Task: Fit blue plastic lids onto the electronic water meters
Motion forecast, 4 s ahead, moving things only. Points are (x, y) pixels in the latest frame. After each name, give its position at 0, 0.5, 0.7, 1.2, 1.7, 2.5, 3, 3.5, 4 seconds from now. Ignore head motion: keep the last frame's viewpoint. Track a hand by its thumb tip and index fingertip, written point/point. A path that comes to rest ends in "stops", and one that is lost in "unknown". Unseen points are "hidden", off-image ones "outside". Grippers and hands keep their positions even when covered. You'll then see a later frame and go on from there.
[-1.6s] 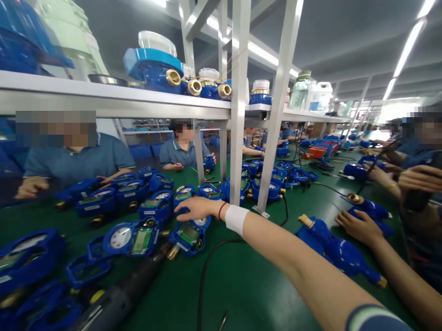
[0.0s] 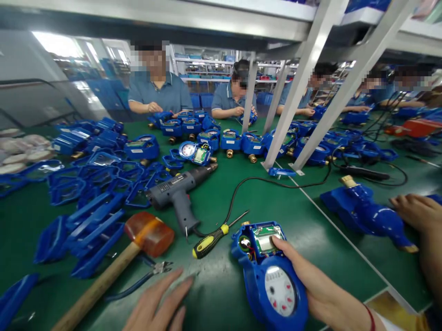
blue electronic water meter: (269, 273) (272, 273) (272, 271) (271, 271) (266, 270) (245, 251) (243, 242) (242, 231) (241, 219)
blue plastic lid with clear window: hidden hidden hidden hidden hidden hidden (100, 196) (158, 193) (224, 189)
right hand: (269, 235)/(256, 254) (275, 252)/(268, 241) (274, 262)/(268, 242) (274, 263)/(267, 241) (270, 265)/(263, 241) (262, 239)/(250, 230) unknown

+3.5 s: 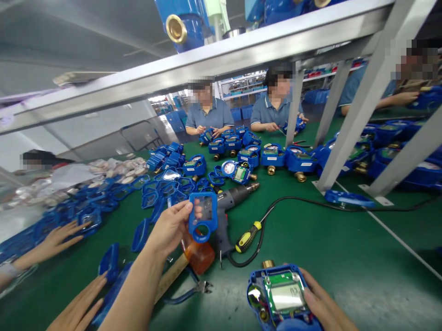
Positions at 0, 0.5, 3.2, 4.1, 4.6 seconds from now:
blue electronic water meter: (288, 286) (286, 272) stops
blue plastic lid with clear window: (203, 215) (264, 224) (264, 206) (275, 207) (269, 206)
left hand: (194, 204)/(197, 202) (256, 203)/(259, 201) (258, 194)/(255, 192) unknown

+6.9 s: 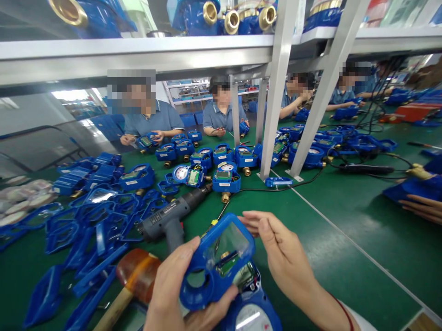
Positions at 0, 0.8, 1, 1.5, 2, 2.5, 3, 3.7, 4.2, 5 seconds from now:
blue electronic water meter: (247, 302) (246, 309) (246, 309) (245, 302) (243, 315) (244, 315) (247, 313) (249, 313) (249, 304) (227, 309)
blue plastic lid with clear window: (218, 260) (223, 276) (222, 277) (191, 272) (195, 270) (185, 271) (223, 278) (229, 280) (232, 275) (210, 280)
left hand: (233, 276)/(197, 244) (224, 304)/(200, 262) (223, 300)/(202, 262) (181, 296)/(185, 266) (186, 290)/(192, 264) (181, 295)/(178, 269) (225, 304)/(205, 262) (230, 301)/(216, 257) (230, 301)/(219, 262) (201, 304)/(197, 271)
right hand: (257, 221)/(241, 215) (243, 277)/(240, 242) (244, 280)/(240, 240) (239, 280)/(236, 238) (217, 271)/(212, 264) (217, 270)/(214, 262) (239, 308)/(240, 235) (244, 316)/(244, 233) (257, 307)/(248, 240) (247, 300)/(248, 259)

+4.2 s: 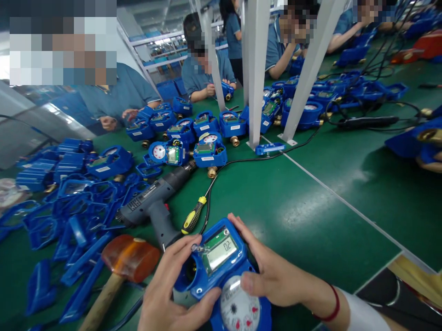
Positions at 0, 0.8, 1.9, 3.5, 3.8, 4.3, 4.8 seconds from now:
blue electronic water meter: (232, 280) (219, 280) (231, 279) (222, 259) (231, 283) (228, 293) (225, 284)
blue plastic lid with clear window: (213, 257) (191, 263) (208, 259) (207, 285) (216, 329) outside (216, 330)
left hand: (212, 281)/(197, 246) (185, 284)/(179, 253) (209, 282)/(202, 245) (201, 316)/(194, 238) outside/(210, 243) outside/(212, 264) outside/(206, 257)
right hand: (236, 290)/(232, 217) (228, 280)/(235, 233) unknown

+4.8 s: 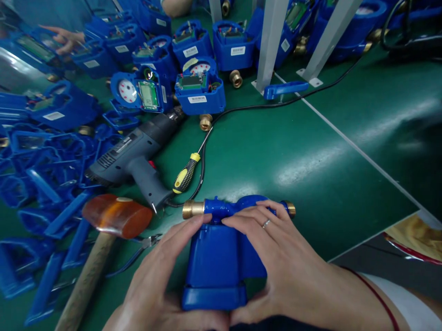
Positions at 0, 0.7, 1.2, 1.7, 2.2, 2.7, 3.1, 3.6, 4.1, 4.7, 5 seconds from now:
blue electronic water meter: (224, 248) (223, 217) (255, 246) (246, 252) (245, 254) (235, 242) (238, 244) (240, 241) (238, 227) (230, 210) (229, 215)
blue plastic lid with clear window: (214, 298) (204, 245) (248, 217) (240, 224) (232, 233) (215, 267) (228, 288) (228, 284) (224, 259) (212, 230) (209, 232)
left hand: (222, 324)/(199, 221) (196, 236)/(204, 174) (218, 222)/(218, 194) (230, 238)/(229, 193) (230, 269)/(226, 206) outside/(210, 208) (189, 280)/(220, 204) (193, 286)/(216, 208) (167, 202)/(222, 193) (205, 161)/(226, 175) (200, 169)/(222, 180)
right hand: (227, 325)/(225, 226) (218, 242)/(224, 188) (279, 224)/(253, 212) (269, 235)/(242, 202) (265, 258)/(249, 212) (220, 313)/(232, 218) (226, 304)/(223, 215) (233, 302)/(235, 215) (228, 281)/(236, 206) (220, 260)/(233, 195) (224, 264)/(226, 194)

